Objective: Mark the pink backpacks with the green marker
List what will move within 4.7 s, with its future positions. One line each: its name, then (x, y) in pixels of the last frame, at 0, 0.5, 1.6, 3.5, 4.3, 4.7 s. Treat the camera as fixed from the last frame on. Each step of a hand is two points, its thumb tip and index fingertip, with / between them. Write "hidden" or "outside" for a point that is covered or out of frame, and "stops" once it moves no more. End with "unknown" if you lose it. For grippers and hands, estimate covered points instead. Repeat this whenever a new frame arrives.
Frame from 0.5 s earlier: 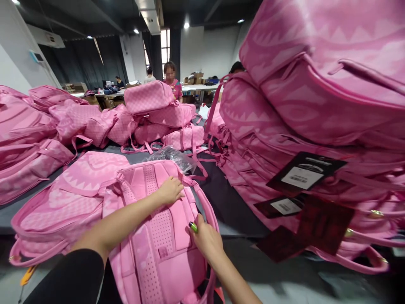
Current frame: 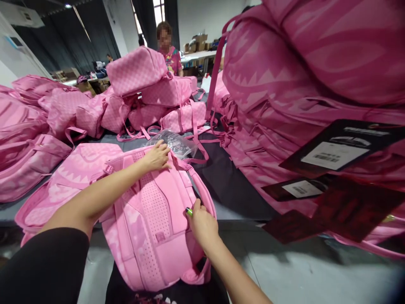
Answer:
pink backpack: (155, 218) (153, 216) (149, 216) (166, 228) (160, 219) (176, 225)
green marker: (189, 212) (199, 190) (188, 180) hidden (170, 202) (167, 243)
left hand: (172, 168)/(165, 163) (171, 186)/(169, 184) (172, 185)/(168, 187) (159, 200)/(160, 197) (153, 185)/(158, 161) (151, 184)/(161, 166)
right hand: (189, 211)/(197, 204) (192, 178)/(186, 182) (176, 179)/(176, 184) unknown

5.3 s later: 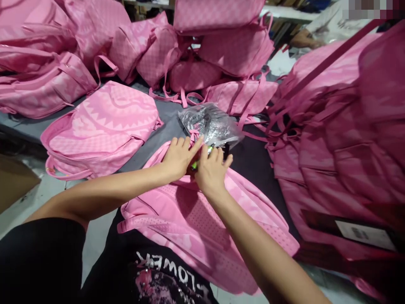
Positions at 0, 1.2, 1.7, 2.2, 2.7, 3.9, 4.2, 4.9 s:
pink backpack: (206, 215) (209, 207) (203, 206) (197, 203) (207, 202) (202, 201) (203, 202) (212, 211)
green marker: (195, 165) (206, 176) (207, 177) (208, 173) (202, 174) (199, 174) (198, 175) (190, 173)
left hand: (189, 157)/(200, 137) (190, 161)/(204, 139) (189, 160)/(204, 139) (188, 157)/(206, 140) (186, 161)/(203, 139) (185, 160)/(202, 139) (183, 160)/(201, 139) (170, 164)/(196, 140)
right hand: (200, 163)/(204, 146) (198, 175)/(195, 171) (204, 178)/(195, 175) (202, 175)/(195, 171) (196, 173)/(190, 169) (192, 171)/(188, 169) (193, 172)/(190, 170) (184, 174)/(182, 170)

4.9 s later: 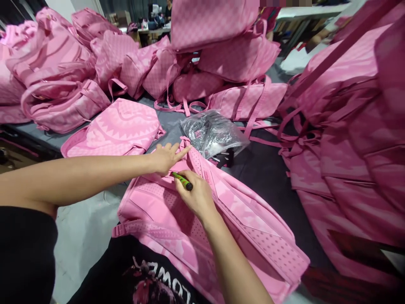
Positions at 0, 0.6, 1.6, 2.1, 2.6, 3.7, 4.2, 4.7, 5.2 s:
pink backpack: (206, 221) (206, 226) (198, 220) (195, 209) (200, 212) (196, 208) stops
green marker: (182, 180) (178, 183) (178, 185) (181, 182) (171, 186) (168, 179) stops
left hand: (166, 171)/(191, 147) (159, 174)/(179, 142) (160, 169)/(172, 143) (159, 166)/(174, 144) (158, 166)/(177, 143) (155, 164)/(177, 144) (157, 166)/(178, 142) (156, 164)/(177, 144) (157, 163)/(176, 145)
right hand: (176, 180)/(175, 177) (173, 184)/(171, 182) (173, 183)/(171, 174) (177, 181)/(174, 174) (165, 186)/(161, 179) (162, 178)/(161, 172) stops

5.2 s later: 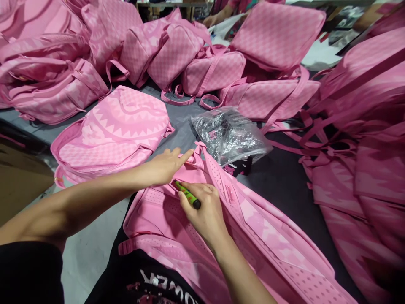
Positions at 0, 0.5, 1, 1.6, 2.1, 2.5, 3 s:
pink backpack: (220, 235) (220, 237) (210, 241) (211, 229) (212, 223) (209, 228) (204, 259)
green marker: (187, 194) (189, 194) (185, 194) hidden hidden hidden (252, 210)
small black and pink tag: hidden hidden hidden hidden hidden (256, 165) (203, 195)
left hand: (168, 171)/(192, 151) (169, 171)/(192, 152) (169, 171)/(192, 151) (168, 172)/(190, 151) (167, 172)/(189, 152) (180, 170)/(192, 148) (205, 200)/(196, 198)
right hand: (180, 193)/(176, 184) (179, 192)/(176, 184) (176, 192)/(172, 185) (251, 174)/(239, 165) (241, 168)/(244, 164) (276, 168)/(264, 161) (221, 199)/(217, 193)

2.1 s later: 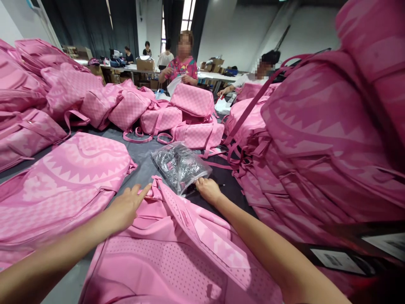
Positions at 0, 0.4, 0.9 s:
pink backpack: (177, 253) (172, 261) (162, 297)
small black and pink tag: hidden (200, 186) (155, 227)
left hand: (130, 211)/(149, 186) (140, 206)/(148, 183) (157, 231)/(151, 232)
right hand: (195, 189)/(196, 186) (211, 186)/(204, 182) (166, 227)/(165, 222)

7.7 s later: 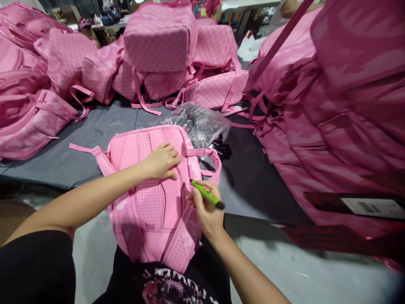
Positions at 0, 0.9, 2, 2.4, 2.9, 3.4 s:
pink backpack: (155, 194) (150, 190) (150, 195) (150, 197) (148, 201) (175, 253)
green marker: (208, 195) (199, 177) (198, 177) (200, 174) (200, 178) (230, 227)
left hand: (178, 180)/(173, 166) (178, 179)/(175, 173) (178, 177)/(174, 174) (177, 179)/(174, 174) (169, 183)/(165, 176) (179, 203)/(174, 197)
right hand: (194, 191)/(196, 184) (186, 174)/(187, 176) (185, 175)/(186, 177) (187, 171)/(188, 176) (184, 178)/(187, 176) (218, 218)/(191, 210)

